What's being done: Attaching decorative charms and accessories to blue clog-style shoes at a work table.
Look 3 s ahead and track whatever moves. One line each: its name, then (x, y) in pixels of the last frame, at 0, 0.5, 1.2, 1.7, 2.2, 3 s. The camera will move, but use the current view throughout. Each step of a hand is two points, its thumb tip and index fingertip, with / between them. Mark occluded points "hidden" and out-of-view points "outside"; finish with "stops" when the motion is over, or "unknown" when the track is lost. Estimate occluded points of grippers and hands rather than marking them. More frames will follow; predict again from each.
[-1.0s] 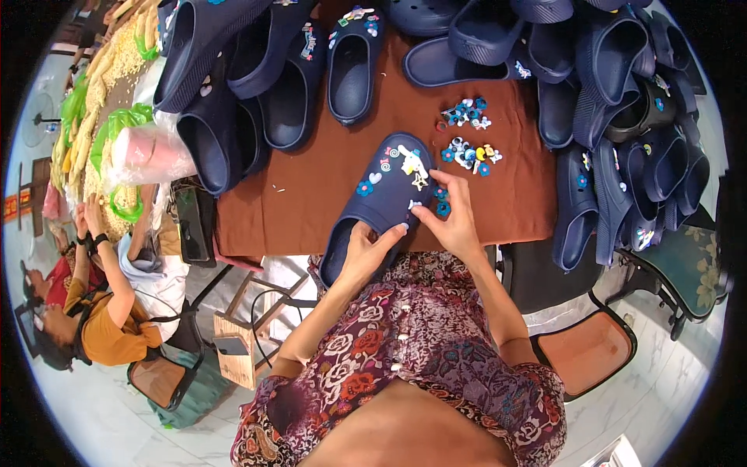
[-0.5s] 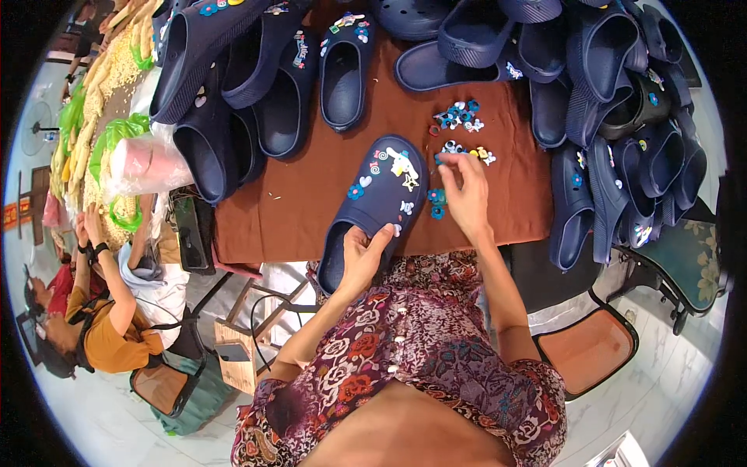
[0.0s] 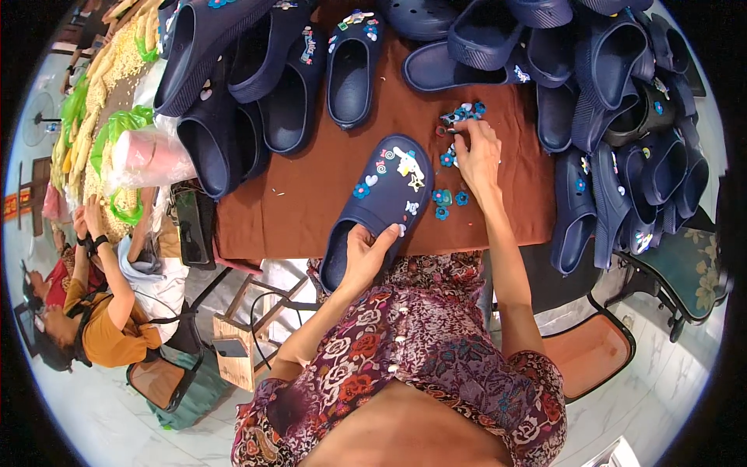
small blue and white charm: hidden (447, 121) (416, 214) (410, 218) stops
right hand: (460, 136)/(459, 127) (456, 134)/(455, 128) (422, 212)/(418, 206) (414, 219)/(414, 218) (411, 219)/(416, 220) (417, 209)/(423, 194)

